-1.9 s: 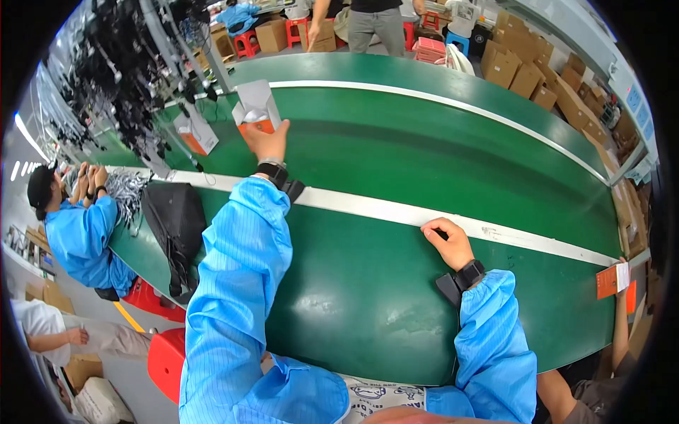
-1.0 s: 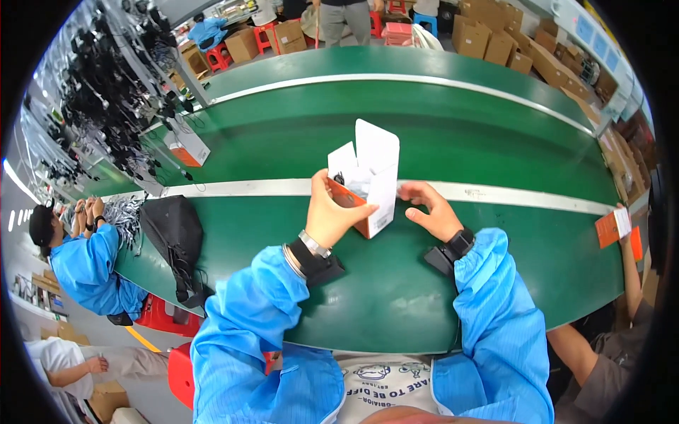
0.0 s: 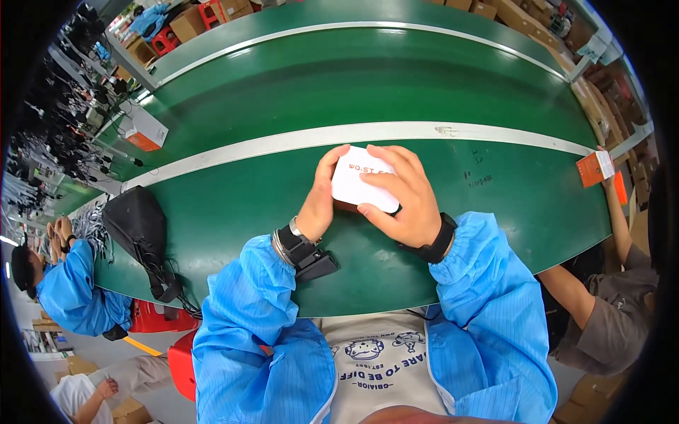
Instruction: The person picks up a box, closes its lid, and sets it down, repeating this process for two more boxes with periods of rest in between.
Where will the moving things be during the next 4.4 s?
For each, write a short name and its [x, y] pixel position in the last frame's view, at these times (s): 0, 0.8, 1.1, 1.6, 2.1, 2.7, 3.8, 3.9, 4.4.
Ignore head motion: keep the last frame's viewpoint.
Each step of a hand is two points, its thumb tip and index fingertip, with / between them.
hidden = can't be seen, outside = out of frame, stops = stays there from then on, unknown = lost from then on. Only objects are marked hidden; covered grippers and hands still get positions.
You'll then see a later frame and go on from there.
orange and white box: [363, 180] [361, 187] [366, 181] [512, 147] [602, 174] stops
orange and white box: [143, 128] [143, 128] [143, 128] [143, 128] [143, 128] [159, 125] [348, 176] [347, 177] [339, 175]
left hand: [328, 172]/[345, 147] [342, 183]/[350, 154] [345, 184]/[346, 151] [314, 156]/[324, 147] [270, 125]/[251, 119] [172, 117]/[146, 133] [333, 172]/[317, 152] [327, 172]/[321, 156] [284, 166]/[317, 140]
right hand: [371, 202]/[368, 176] [377, 211]/[357, 188] [371, 211]/[364, 199] [514, 143]/[520, 134] [371, 154]/[369, 150] [372, 158]/[370, 157] [362, 170]/[361, 140] [362, 172]/[361, 144] [345, 191]/[346, 164]

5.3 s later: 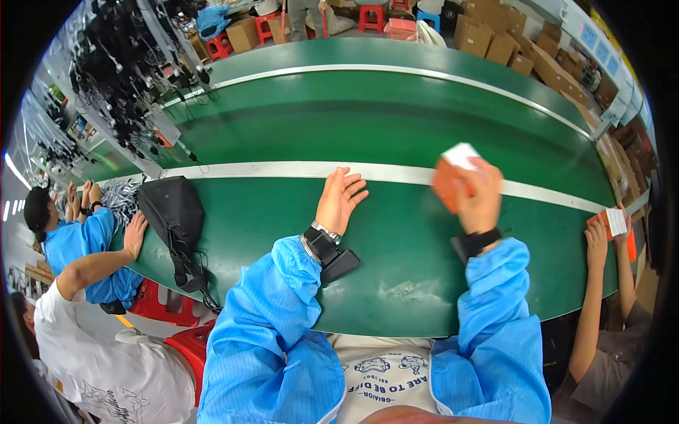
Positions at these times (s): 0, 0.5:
orange and white box: [457, 177] [530, 193]
left hand: [339, 171]/[351, 170] [354, 177]/[362, 176]
right hand: [463, 186]/[464, 173] [478, 187]/[480, 178]

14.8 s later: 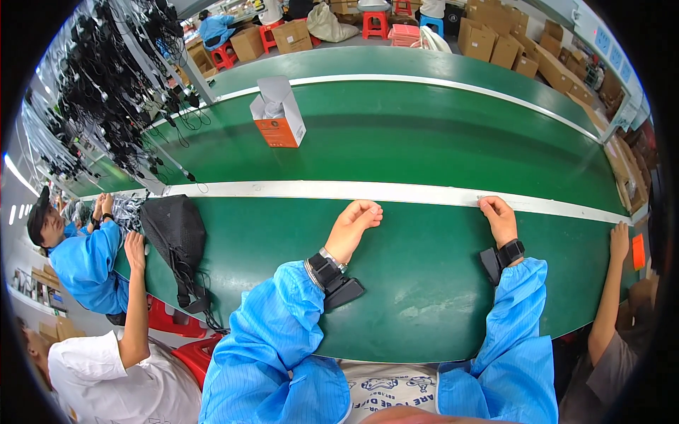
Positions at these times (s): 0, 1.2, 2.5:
orange and white box: [279, 118] [317, 127] [434, 251]
left hand: [373, 209]/[379, 208] [321, 133]/[278, 119] [435, 271]/[401, 202]
right hand: [483, 203]/[480, 204] [480, 203]/[478, 203] [425, 261]/[432, 235]

